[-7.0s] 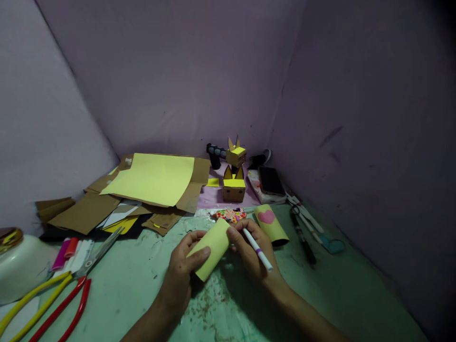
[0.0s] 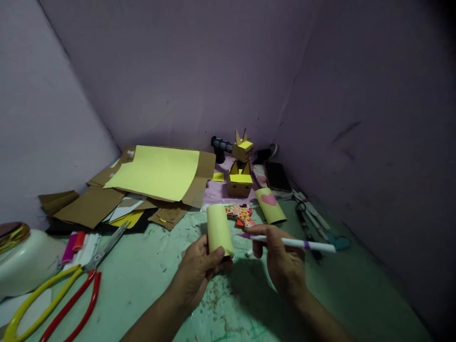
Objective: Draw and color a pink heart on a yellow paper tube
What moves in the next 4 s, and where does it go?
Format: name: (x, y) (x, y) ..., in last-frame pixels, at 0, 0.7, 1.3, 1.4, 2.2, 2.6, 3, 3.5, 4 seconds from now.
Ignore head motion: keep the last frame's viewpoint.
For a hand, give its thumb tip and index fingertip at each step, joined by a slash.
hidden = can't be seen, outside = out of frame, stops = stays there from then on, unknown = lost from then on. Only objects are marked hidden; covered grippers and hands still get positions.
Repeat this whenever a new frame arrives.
plain yellow paper tube: (219, 231) (220, 232) (219, 230) (219, 231) (215, 233) (220, 235) (231, 256) (229, 259) (231, 261)
white marker with pink tip: (289, 242) (269, 243) (270, 240) (271, 239) (280, 239) (263, 242) (265, 234) (262, 237) (268, 241)
left hand: (230, 247)/(227, 235) (232, 251)/(228, 231) (230, 248)/(224, 230) (230, 249)/(224, 230) (225, 256)/(218, 229) (232, 259)/(223, 229) (231, 244)/(237, 248) stops
right hand: (267, 225)/(249, 233) (245, 231)/(242, 246) (247, 230)/(245, 246) (248, 227)/(246, 244) (256, 216)/(253, 212) (241, 233)/(242, 218) (240, 236)/(243, 219) (240, 235)/(240, 221) (242, 231)/(241, 222)

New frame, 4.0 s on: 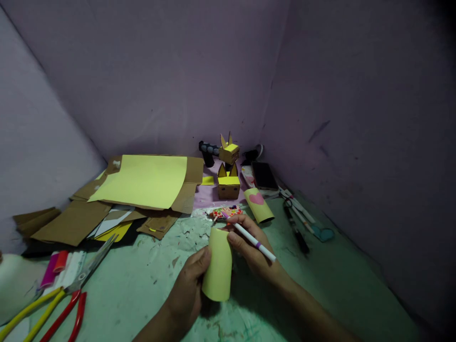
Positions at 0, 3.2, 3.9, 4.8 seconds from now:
plain yellow paper tube: (218, 264) (300, 245) stops
white marker with pink tip: (253, 240) (357, 243) (297, 281) (291, 287)
small white marker cap: (242, 252) (242, 252) (232, 245) (245, 263)
left hand: (217, 246)/(224, 250) (237, 260)/(239, 257) (239, 243)/(234, 249) (249, 254)/(241, 263)
right hand: (228, 233)/(228, 224) (355, 234)/(312, 247) (278, 259)/(266, 276) (266, 263)/(258, 283)

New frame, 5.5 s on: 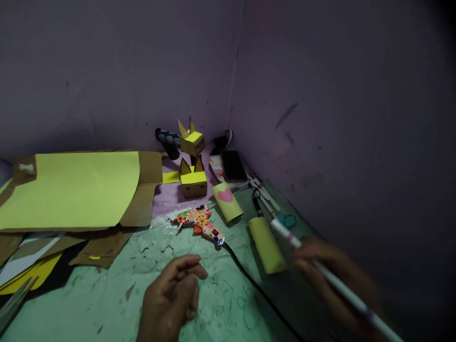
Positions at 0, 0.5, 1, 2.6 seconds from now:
large yellow paper sheet: (75, 190) (75, 190) (75, 190) (84, 247)
left hand: (198, 272)/(198, 262) (145, 269)/(149, 274) (80, 269)/(83, 269) (40, 275)/(54, 256)
right hand: (295, 260)/(285, 263) (279, 224)/(264, 217) (161, 230)/(148, 229) (97, 267)/(104, 260)

